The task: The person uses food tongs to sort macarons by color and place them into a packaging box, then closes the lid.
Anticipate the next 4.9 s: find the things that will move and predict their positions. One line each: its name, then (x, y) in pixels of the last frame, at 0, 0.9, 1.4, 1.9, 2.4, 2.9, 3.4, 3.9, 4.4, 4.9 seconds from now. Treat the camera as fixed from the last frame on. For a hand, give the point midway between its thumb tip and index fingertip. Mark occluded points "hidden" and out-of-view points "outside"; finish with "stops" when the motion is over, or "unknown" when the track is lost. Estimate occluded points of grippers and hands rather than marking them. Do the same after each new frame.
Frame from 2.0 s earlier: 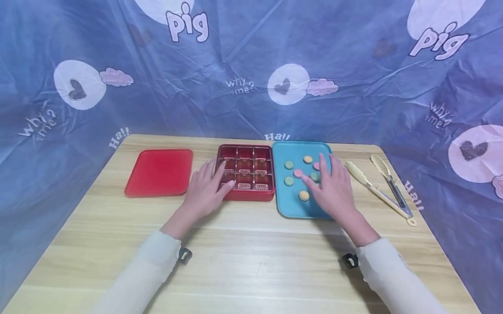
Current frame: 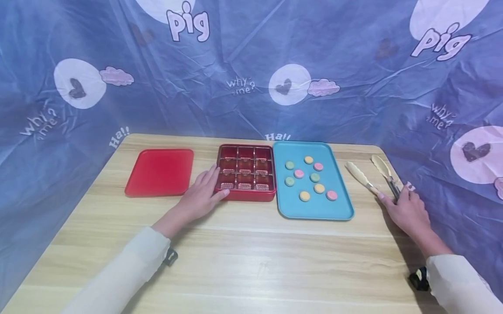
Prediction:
cream-tipped metal food tongs: (384, 188) (385, 189) (386, 188) (387, 189) (387, 188) (381, 190) (380, 190) (380, 190) (375, 189) (370, 203)
right hand: (403, 190) (398, 200) (400, 197) (403, 191) (403, 192) (397, 197) (396, 196) (395, 196) (391, 197) (389, 210)

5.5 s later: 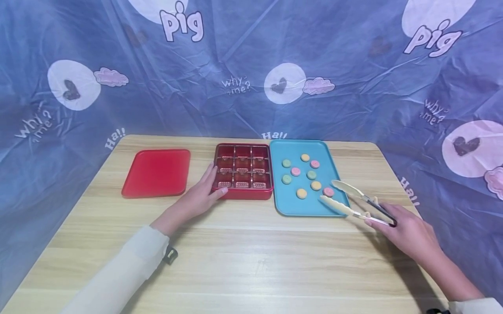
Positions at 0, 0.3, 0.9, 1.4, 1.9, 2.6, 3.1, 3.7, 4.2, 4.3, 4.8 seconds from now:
cream-tipped metal food tongs: (364, 207) (362, 208) (362, 208) (360, 209) (359, 209) (360, 209) (362, 210) (362, 210) (351, 202) (349, 201) (331, 189)
pink macaron: (329, 192) (329, 192) (329, 192) (327, 194) (327, 194) (326, 194) (326, 194) (326, 193) (316, 185) (314, 185) (296, 173)
right hand: (382, 214) (381, 215) (380, 217) (378, 218) (376, 218) (377, 219) (381, 221) (379, 220) (371, 213) (368, 211) (349, 199)

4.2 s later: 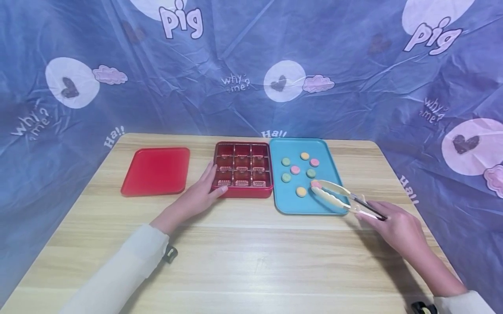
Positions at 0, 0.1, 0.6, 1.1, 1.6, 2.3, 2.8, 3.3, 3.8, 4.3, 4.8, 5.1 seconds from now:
cream-tipped metal food tongs: (351, 201) (348, 199) (331, 187) (310, 181) (286, 178) (260, 177) (256, 177) (255, 177) (260, 176) (288, 172) (325, 173) (339, 172)
pink macaron: (316, 184) (314, 184) (295, 172) (277, 169) (252, 169) (228, 172) (224, 174) (223, 176) hidden hidden hidden hidden
right hand: (371, 211) (368, 209) (349, 197) (329, 189) (304, 185) (276, 183) (272, 182) (271, 182) (276, 181) (306, 179) (342, 180) (357, 179)

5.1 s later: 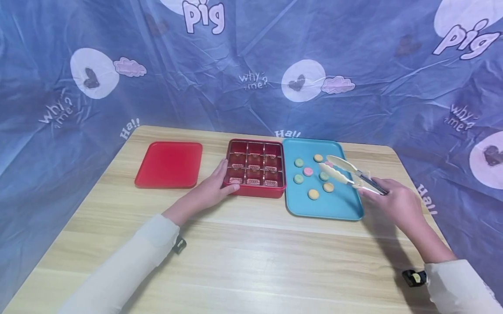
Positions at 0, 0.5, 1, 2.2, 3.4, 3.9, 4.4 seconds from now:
cream-tipped metal food tongs: (355, 177) (364, 180) (360, 179) (355, 179) (322, 167) (293, 164) (270, 163)
pink macaron: (329, 164) (329, 164) (329, 164) (326, 165) (290, 153) (262, 154) (241, 157)
right hand: (374, 185) (383, 187) (378, 187) (373, 186) (339, 174) (310, 171) (286, 168)

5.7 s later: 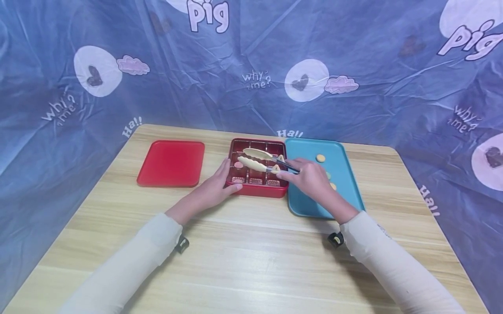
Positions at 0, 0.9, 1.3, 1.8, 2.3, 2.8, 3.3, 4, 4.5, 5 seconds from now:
cream-tipped metal food tongs: (273, 163) (318, 166) (332, 171) (340, 183) (343, 186) (342, 185) (339, 187) (339, 188) (340, 186) (332, 174)
pink macaron: (311, 172) (311, 172) (311, 172) (311, 172) (311, 172) (311, 172) (309, 175) (309, 175) (310, 172) (302, 159)
right hand: (287, 168) (333, 173) (348, 179) (355, 190) (359, 195) (359, 194) (356, 195) (356, 196) (357, 194) (350, 184)

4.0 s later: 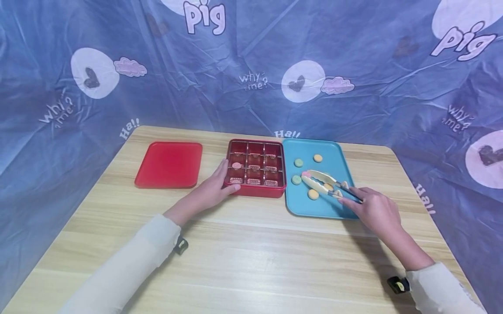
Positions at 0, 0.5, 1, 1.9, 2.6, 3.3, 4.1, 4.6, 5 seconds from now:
cream-tipped metal food tongs: (336, 188) (336, 185) (329, 174) (287, 159) (269, 153) (266, 153) (279, 153) (309, 161) (330, 170)
pink macaron: (306, 174) (307, 172) (299, 159) (259, 149) (244, 145) (241, 149) (238, 152) stops
right hand: (353, 195) (354, 193) (346, 183) (302, 167) (284, 160) (280, 159) (293, 159) (324, 167) (346, 179)

